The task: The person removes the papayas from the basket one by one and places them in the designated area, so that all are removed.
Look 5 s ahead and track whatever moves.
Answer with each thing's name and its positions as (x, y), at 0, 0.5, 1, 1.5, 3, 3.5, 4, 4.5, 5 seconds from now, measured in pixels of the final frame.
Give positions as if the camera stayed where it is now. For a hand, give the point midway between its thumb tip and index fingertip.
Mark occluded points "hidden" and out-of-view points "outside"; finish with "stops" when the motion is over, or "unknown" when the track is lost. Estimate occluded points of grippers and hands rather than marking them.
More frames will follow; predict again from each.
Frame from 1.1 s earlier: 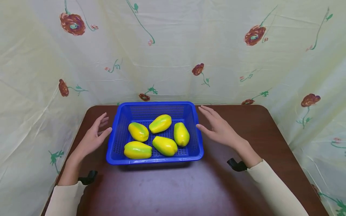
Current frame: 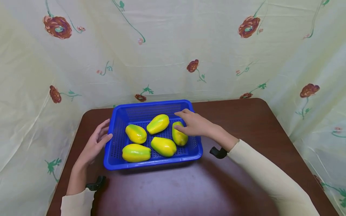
yellow-green papaya: (180, 134) (180, 134) (179, 134) (177, 134) (172, 128) (174, 124) (182, 118) (192, 116) (205, 114)
right hand: (174, 121) (170, 126) (173, 133) (167, 132) (166, 128) (169, 122) (180, 115) (191, 113) (205, 109)

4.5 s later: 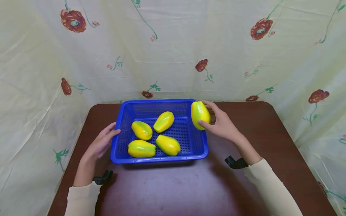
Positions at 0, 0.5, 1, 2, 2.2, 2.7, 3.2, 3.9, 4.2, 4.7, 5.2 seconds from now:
yellow-green papaya: (201, 115) (213, 113) (215, 119) stops
right hand: (199, 112) (213, 109) (215, 115) (214, 115) (214, 115) (214, 115) (214, 111) (203, 107) (192, 107) (177, 111) (167, 115)

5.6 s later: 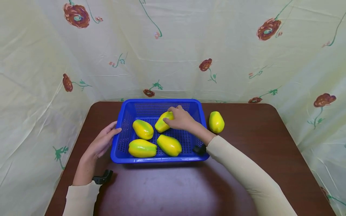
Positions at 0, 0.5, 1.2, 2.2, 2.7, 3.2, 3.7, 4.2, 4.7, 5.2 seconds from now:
yellow-green papaya: (165, 122) (162, 123) (159, 124) (159, 123) (163, 120) (167, 119) (179, 115) (190, 111) (203, 113) (217, 112)
right hand: (164, 116) (159, 117) (153, 120) (153, 119) (157, 117) (162, 115) (176, 112) (188, 107) (202, 109) (219, 108)

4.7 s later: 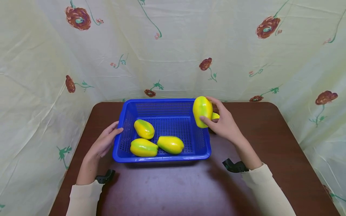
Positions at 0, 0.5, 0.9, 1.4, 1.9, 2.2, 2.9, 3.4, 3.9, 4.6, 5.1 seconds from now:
yellow-green papaya: (203, 112) (218, 111) (226, 113) (232, 114) (233, 115) (232, 116) (231, 118) stops
right hand: (202, 108) (219, 107) (228, 109) (234, 110) (234, 111) (233, 112) (231, 114) (230, 114) (231, 113) (232, 112) (230, 110)

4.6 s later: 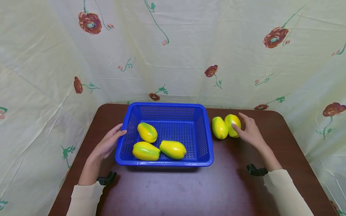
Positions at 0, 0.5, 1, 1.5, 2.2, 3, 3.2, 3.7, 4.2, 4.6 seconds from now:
right hand: (236, 119) (234, 117) (226, 118) (209, 123) (182, 134) (168, 142) (166, 144) (166, 146) (164, 149) (165, 149)

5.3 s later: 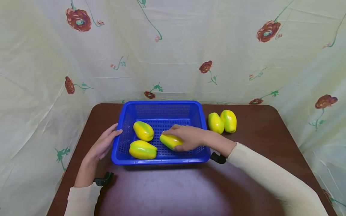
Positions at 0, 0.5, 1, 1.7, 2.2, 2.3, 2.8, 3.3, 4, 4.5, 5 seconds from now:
yellow-green papaya: (172, 142) (172, 137) (178, 133) (193, 125) (203, 122) (205, 121) (213, 119) (218, 119) (227, 119) (235, 119) (242, 120)
right hand: (166, 142) (167, 137) (174, 133) (192, 124) (205, 120) (207, 118) (215, 116) (223, 116) (231, 117) (238, 117) (245, 117)

